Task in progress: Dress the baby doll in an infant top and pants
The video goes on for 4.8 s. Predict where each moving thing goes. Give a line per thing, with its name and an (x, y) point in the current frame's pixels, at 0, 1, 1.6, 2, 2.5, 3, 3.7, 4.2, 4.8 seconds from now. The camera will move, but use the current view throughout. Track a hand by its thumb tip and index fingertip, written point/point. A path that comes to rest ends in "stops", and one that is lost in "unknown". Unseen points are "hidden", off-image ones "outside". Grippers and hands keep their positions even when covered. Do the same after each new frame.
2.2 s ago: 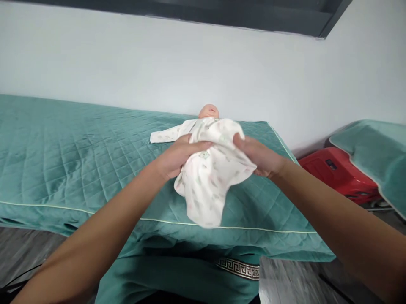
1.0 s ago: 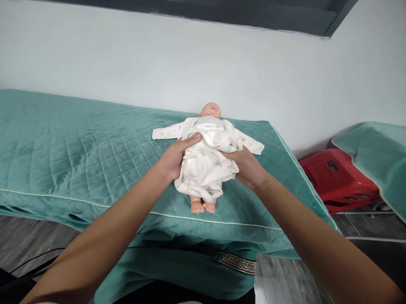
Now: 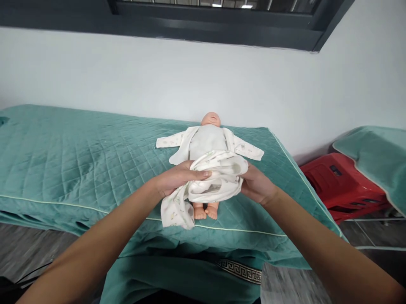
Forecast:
white patterned infant pants: (208, 182) (207, 230) (202, 224) (205, 220) (205, 222) (206, 200) (206, 194) (207, 185) (197, 185)
left hand: (213, 173)/(215, 173) (211, 207)/(209, 211) (214, 207)/(212, 209) (218, 215)/(221, 203) (213, 213)/(213, 206) (218, 180)/(217, 179) (210, 184)/(216, 170) (212, 167)/(212, 162) (204, 164)/(198, 164)
right hand: (228, 167)/(216, 160) (215, 216)/(210, 206) (220, 213)/(216, 208) (227, 198)/(221, 193) (229, 201)/(219, 195) (230, 180)/(222, 177) (227, 189)/(225, 175) unknown

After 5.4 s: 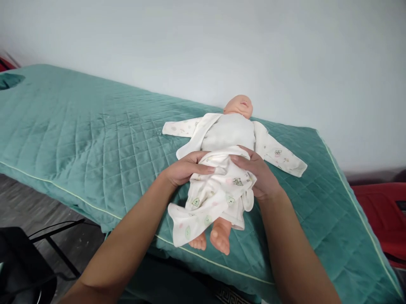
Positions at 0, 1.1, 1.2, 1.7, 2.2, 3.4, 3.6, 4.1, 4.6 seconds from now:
white patterned infant pants: (216, 191) (206, 192) (206, 192) (204, 193) (202, 214) (199, 228) (200, 226) (197, 208) (205, 191)
left hand: (215, 171)/(220, 163) (203, 166)/(211, 166) (203, 165)/(211, 165) (199, 186)/(211, 172) (206, 212)/(206, 209) (183, 241)/(181, 241) (186, 234)/(184, 239) (180, 190)/(181, 190) (195, 157)/(196, 154)
right hand: (229, 158)/(226, 155) (208, 192)/(205, 184) (209, 183)/(206, 174) (211, 180)/(204, 164) (208, 199)/(211, 196) (205, 216)/(217, 214) (205, 212)/(217, 211) (203, 201)/(204, 199) (213, 176)/(213, 179)

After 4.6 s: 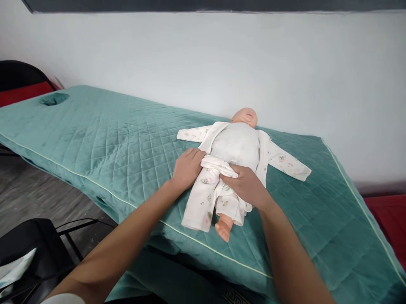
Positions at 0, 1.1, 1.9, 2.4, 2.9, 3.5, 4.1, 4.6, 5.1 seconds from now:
white patterned infant pants: (213, 193) (227, 186) stops
white long-sleeved infant top: (239, 145) (236, 147) (242, 138) stops
left hand: (205, 159)/(206, 157) (198, 141)/(199, 146) (225, 134)/(223, 138) (219, 142)/(217, 140) (220, 139)/(218, 136) (204, 136)/(198, 134) (189, 142)/(189, 137) (209, 157)/(215, 157) (208, 163)/(211, 163)
right hand: (221, 175)/(221, 178) (269, 158)/(270, 165) unknown

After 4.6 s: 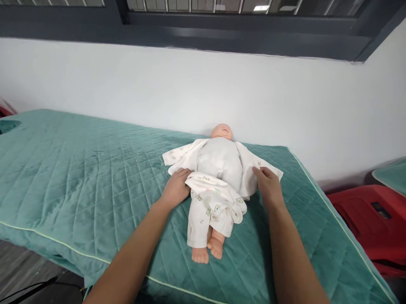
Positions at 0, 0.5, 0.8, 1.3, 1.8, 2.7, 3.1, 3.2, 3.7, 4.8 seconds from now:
white patterned infant pants: (213, 204) (214, 202) (215, 200) (217, 200) (212, 205) (207, 211) (208, 199) (208, 197) (213, 197) (213, 208)
left hand: (190, 180)/(197, 179) (190, 187)/(194, 185) (192, 185)/(197, 181) (192, 187)/(198, 188) (189, 178)/(193, 180) (201, 185)/(197, 185) (197, 164)/(192, 166) (196, 165)/(190, 167) (195, 165)/(190, 168) (211, 167)/(209, 167)
right hand: (254, 168)/(255, 176) (261, 173)/(260, 174) (237, 188)/(236, 190) (235, 190)/(236, 193) (231, 190)/(231, 194) (220, 210)/(226, 208) (232, 200)/(238, 208) (235, 193)/(240, 202) (232, 172)/(237, 175) (225, 171)/(226, 175)

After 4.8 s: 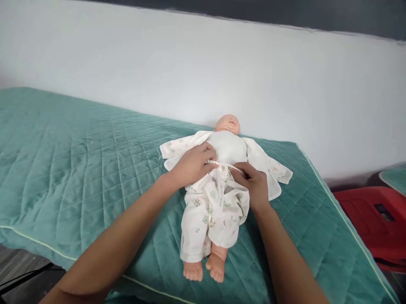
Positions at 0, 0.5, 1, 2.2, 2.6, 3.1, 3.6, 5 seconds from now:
white patterned infant pants: (214, 206) (212, 200) (216, 203) (215, 206) (216, 204) (216, 203) (220, 197) (218, 196)
left hand: (216, 164)/(213, 164) (200, 153)/(195, 153) (204, 161)/(196, 163) (195, 177)/(193, 174) (193, 167)/(191, 164) (198, 167)/(197, 164) (204, 164)/(202, 160) (207, 167)/(208, 164)
right hand: (232, 169)/(233, 173) (236, 172)/(240, 175) (244, 169)/(246, 171) (242, 188)/(245, 185) (246, 181)/(250, 179) (241, 179)/(243, 177) (239, 174)/(246, 172) (236, 176)/(243, 171)

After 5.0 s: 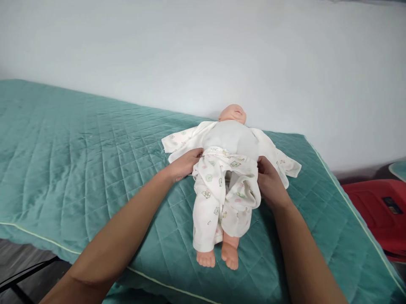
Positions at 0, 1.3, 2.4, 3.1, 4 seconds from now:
white patterned infant pants: (225, 192) (225, 194) (225, 200) (225, 191) (224, 194)
left hand: (212, 162)/(213, 159) (206, 156)/(204, 159) (215, 158)/(219, 159) (216, 138)/(209, 145) (203, 154)/(203, 151)
right hand: (244, 170)/(251, 165) (247, 171)/(248, 166) (241, 167)/(247, 169) (246, 141)/(250, 146) (251, 163)/(252, 161)

